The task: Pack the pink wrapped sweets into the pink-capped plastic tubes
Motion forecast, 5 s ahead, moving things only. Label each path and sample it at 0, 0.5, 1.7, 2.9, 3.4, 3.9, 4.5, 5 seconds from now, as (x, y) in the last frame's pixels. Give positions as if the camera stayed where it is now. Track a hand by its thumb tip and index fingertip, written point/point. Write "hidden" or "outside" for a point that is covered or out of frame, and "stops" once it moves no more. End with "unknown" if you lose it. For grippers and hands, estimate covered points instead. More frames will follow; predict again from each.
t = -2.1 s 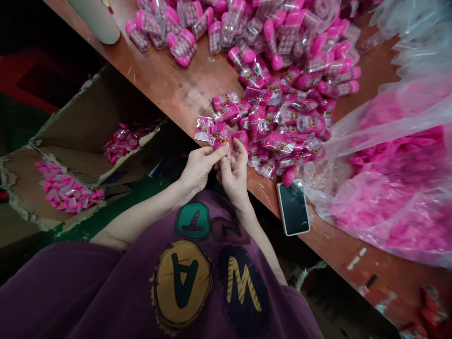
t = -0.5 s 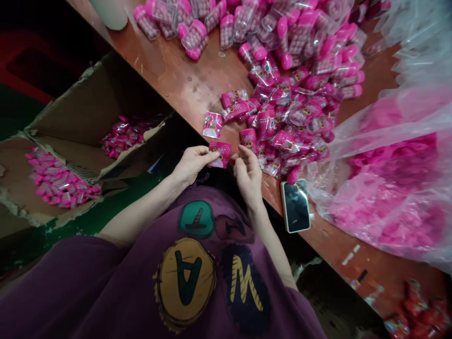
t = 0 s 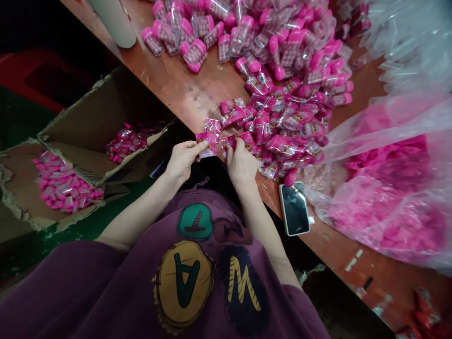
pink printed wrapper sleeve: (206, 143) (222, 133) (180, 97) (236, 151) stops
pink-capped tube of sweets: (195, 53) (195, 53) (202, 54) (269, 164) (252, 177) (254, 171) (248, 173) (247, 172)
left hand: (213, 141)/(208, 149) (228, 129)/(224, 136) (184, 92)/(176, 109) (242, 149)/(232, 156) (240, 144)/(232, 156) (237, 143)/(230, 153) (241, 144)/(234, 155) (241, 145)/(233, 158)
right hand: (229, 146)/(234, 142) (225, 132)/(225, 140) (201, 67)/(209, 48) (273, 158)/(274, 147) (252, 172)/(259, 161) (251, 169)/(259, 161) (241, 176)/(251, 166) (247, 177)/(244, 160)

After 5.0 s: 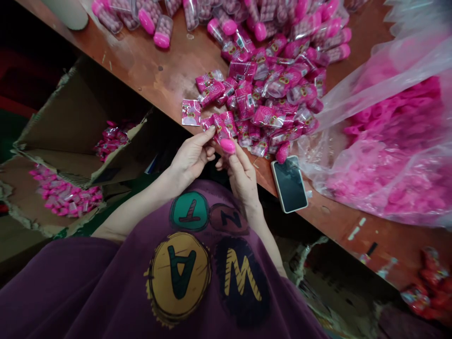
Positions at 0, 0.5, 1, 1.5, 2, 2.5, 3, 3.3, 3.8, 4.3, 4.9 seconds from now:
pink printed wrapper sleeve: (215, 126) (217, 127) (214, 127) (216, 128) (218, 130) (221, 140) hidden hidden hidden hidden hidden
pink-capped tube of sweets: (228, 150) (238, 151) (230, 154) (230, 152) (227, 149) (222, 148) hidden hidden hidden hidden hidden
pink printed wrapper sleeve: hidden hidden hidden hidden hidden (209, 126) (209, 126) (208, 129) (203, 124) (176, 93) (161, 91)
left hand: (219, 121)/(213, 137) (219, 121)/(214, 137) (229, 130)/(223, 143) (234, 134)/(226, 149) (232, 141)/(224, 152) (232, 148)/(223, 164) (206, 135)/(205, 151) (209, 132)/(204, 147) (206, 133)/(206, 141) (185, 100)/(183, 118) (171, 98)/(171, 115)
right hand: (231, 156)/(228, 139) (229, 153)/(240, 138) (222, 159)/(231, 142) (226, 155)/(235, 143) (224, 153)/(233, 137) (223, 156)/(222, 148) unknown

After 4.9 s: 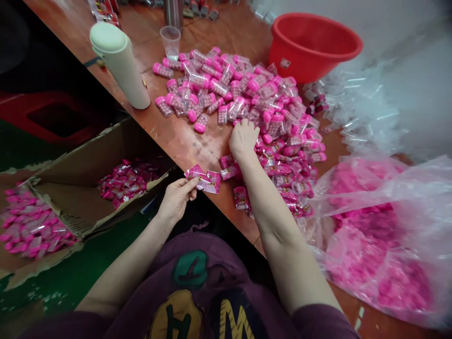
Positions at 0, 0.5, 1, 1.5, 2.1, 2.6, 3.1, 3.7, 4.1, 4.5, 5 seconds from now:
pink printed wrapper sleeve: (198, 176) (194, 175) (205, 187) (227, 208) (227, 211) (232, 214) (233, 212) (236, 211) (234, 210) (234, 211) (231, 216)
pink-capped tube of sweets: hidden (230, 128) (241, 188) (240, 218) (237, 218) (240, 224) (238, 221) (234, 221) (234, 220) (234, 219) (229, 217)
left hand: (201, 177)/(196, 186) (197, 176)/(192, 185) (207, 181)/(202, 190) (227, 195)/(221, 202) (226, 196)/(218, 207) (231, 200)/(222, 211) (234, 206)/(227, 213) (240, 213)/(232, 217) (239, 215)/(236, 219) (238, 218)/(233, 224) (237, 216)/(227, 228)
right hand: (238, 129)/(235, 127) (229, 133)/(229, 122) (237, 186)/(238, 180) (239, 219)/(237, 208) (243, 224)/(237, 206) (232, 228)/(244, 212) (231, 227)/(243, 211) (236, 229)/(237, 215) (229, 225)/(239, 212) (241, 226)/(238, 215) (231, 224)/(232, 214)

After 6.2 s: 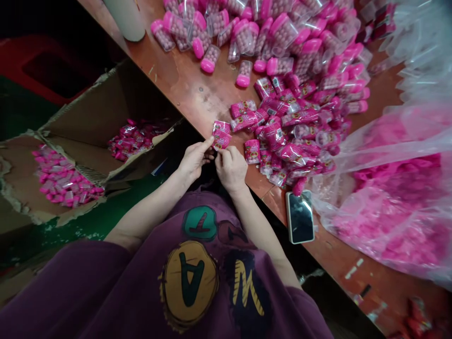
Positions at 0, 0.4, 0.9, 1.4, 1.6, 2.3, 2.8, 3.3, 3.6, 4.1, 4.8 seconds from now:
pink printed wrapper sleeve: (221, 138) (223, 146) (237, 157) (234, 149) (231, 135) (183, 104) (187, 111) (209, 129) (234, 137) (247, 149) (251, 152)
pink-capped tube of sweets: (210, 58) (210, 58) (210, 58) (210, 58) (210, 58) (211, 60) (214, 84) (248, 135) (255, 159) (255, 166) (254, 169)
left hand: (216, 135)/(211, 148) (220, 146)/(216, 155) (215, 141)/(211, 162) (239, 152)/(229, 161) (241, 134)/(228, 147) (183, 101)/(181, 113) (188, 107)/(185, 116) (209, 119)/(205, 128) (236, 134)/(230, 142) (249, 142)/(240, 152) (258, 155)/(248, 163)
right hand: (218, 153)/(216, 152) (225, 159)/(223, 159) (244, 166)/(236, 162) (239, 154)/(236, 153) (238, 136)/(233, 143) (219, 60)/(209, 58) (213, 91)/(214, 80) (239, 138)/(246, 123) (248, 160)/(254, 144) (247, 168)/(254, 153) (248, 170)/(253, 150)

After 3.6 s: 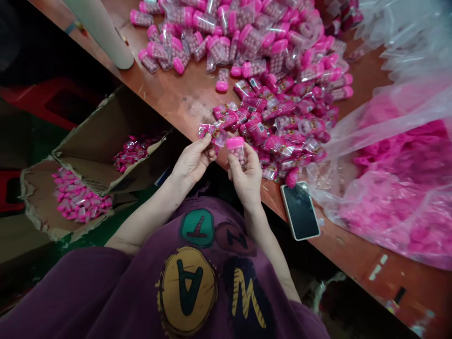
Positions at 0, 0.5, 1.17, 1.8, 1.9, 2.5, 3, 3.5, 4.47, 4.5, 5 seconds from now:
pink printed wrapper sleeve: (211, 134) (223, 142) (227, 144) (226, 146) (225, 147) (223, 146) (218, 145) (213, 148) (215, 150) stops
pink-capped tube of sweets: (236, 153) (239, 159) (238, 163) (237, 162) (235, 164) (232, 164) (227, 165) stops
left hand: (215, 132)/(211, 140) (226, 137)/(221, 148) (238, 148)/(231, 157) (236, 154)/(226, 166) (237, 156)/(228, 166) (236, 152)/(230, 163) (228, 150)/(225, 160) (227, 152)/(223, 161) (224, 157)/(225, 162) (225, 157)/(226, 163) (229, 158)/(227, 163)
right hand: (229, 154)/(236, 140) (230, 162)/(237, 148) (231, 163)/(236, 146) (233, 163)/(231, 149) (228, 166)/(232, 148) (233, 169)/(230, 155) (226, 170)/(228, 154) (221, 172)/(226, 154) (220, 173)/(225, 154) (220, 173)/(226, 154) (220, 175)/(230, 154)

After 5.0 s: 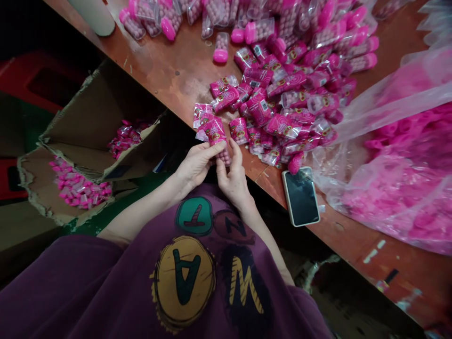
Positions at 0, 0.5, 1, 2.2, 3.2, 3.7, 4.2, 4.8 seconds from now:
pink printed wrapper sleeve: (215, 132) (211, 136) (214, 136) (321, 45) hidden hidden hidden hidden
pink-capped tube of sweets: (222, 152) (222, 155) (222, 152) (326, 38) hidden hidden hidden hidden
pink printed wrapper sleeve: hidden hidden hidden (209, 127) (222, 125) (203, 105) (168, 80) (189, 101)
pink-capped tube of sweets: (221, 48) (221, 48) (221, 48) (221, 48) (221, 48) (221, 48) (223, 47) (238, 106)
left hand: (227, 140)/(225, 148) (227, 147)/(223, 151) (226, 145)/(227, 150) (202, 132)/(202, 146) (198, 118)/(198, 142) (200, 97)/(191, 112) (173, 83)/(174, 97) (193, 109)/(194, 122)
right hand: (218, 160)/(229, 137) (218, 161)/(229, 139) (222, 159)/(229, 138) (296, 77)/(350, 23) (224, 136)/(219, 136) (211, 119)/(210, 120) (225, 51)/(218, 50) (213, 95)/(218, 100)

